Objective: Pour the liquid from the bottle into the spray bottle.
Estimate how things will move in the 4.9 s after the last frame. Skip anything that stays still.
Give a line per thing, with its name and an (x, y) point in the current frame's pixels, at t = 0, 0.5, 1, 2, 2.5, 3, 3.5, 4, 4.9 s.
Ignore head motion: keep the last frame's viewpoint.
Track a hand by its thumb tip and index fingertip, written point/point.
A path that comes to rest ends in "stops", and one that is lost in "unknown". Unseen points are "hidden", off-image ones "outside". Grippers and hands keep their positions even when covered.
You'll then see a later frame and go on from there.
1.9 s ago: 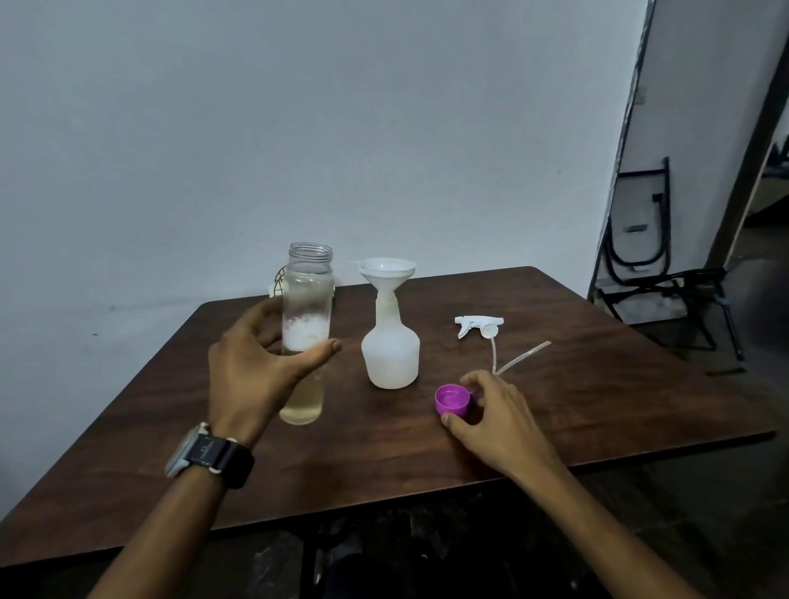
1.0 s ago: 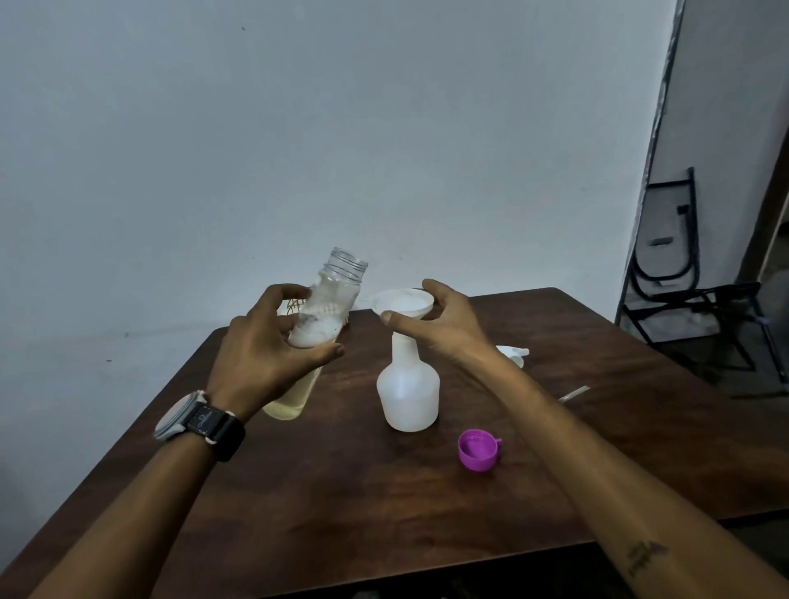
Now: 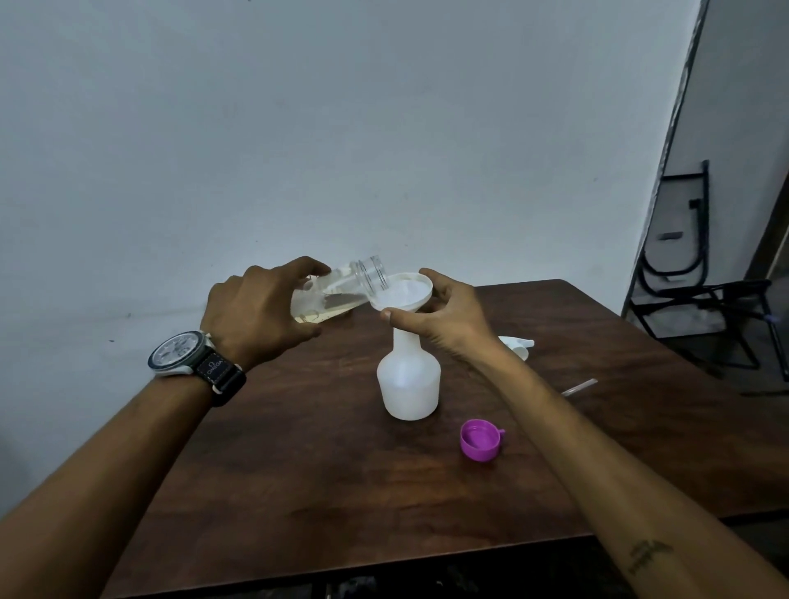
left hand: (321, 322)/(324, 266) (339, 310)/(338, 254) stops
right hand: (388, 320)/(409, 305) (387, 319)/(403, 301) (386, 318)/(403, 296) stops

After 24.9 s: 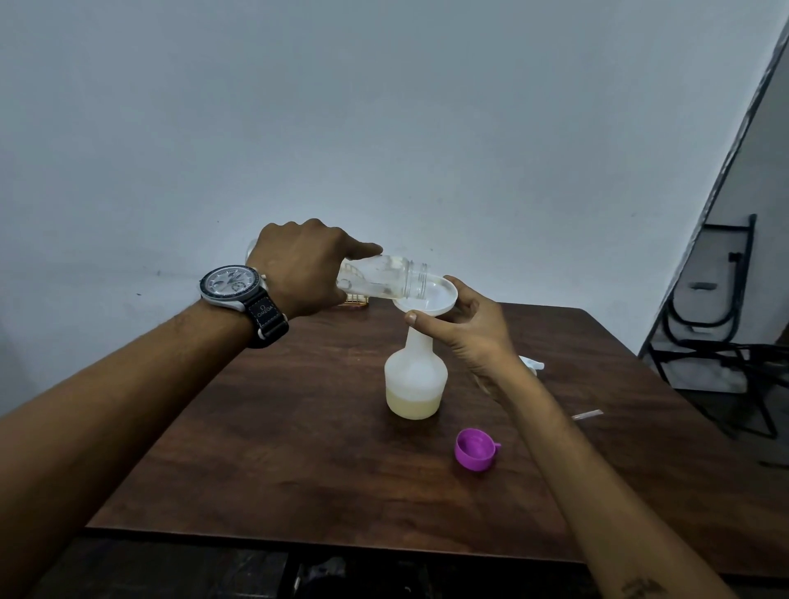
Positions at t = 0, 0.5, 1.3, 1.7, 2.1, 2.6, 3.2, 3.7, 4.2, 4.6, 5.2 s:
clear plastic bottle: (340, 268) (341, 268) (341, 267) (341, 268) (342, 266) (343, 267) (343, 265) (345, 264) (348, 262) (351, 260) (356, 246)
left hand: (357, 280)/(385, 234) (355, 280)/(385, 234) (354, 276)/(385, 233) (353, 276)/(386, 234) (349, 275)/(388, 234) (348, 274)/(387, 234) (347, 269)/(388, 232) (348, 266)/(392, 230) (346, 259)/(395, 229) (351, 255)/(399, 225) (354, 240)/(412, 226)

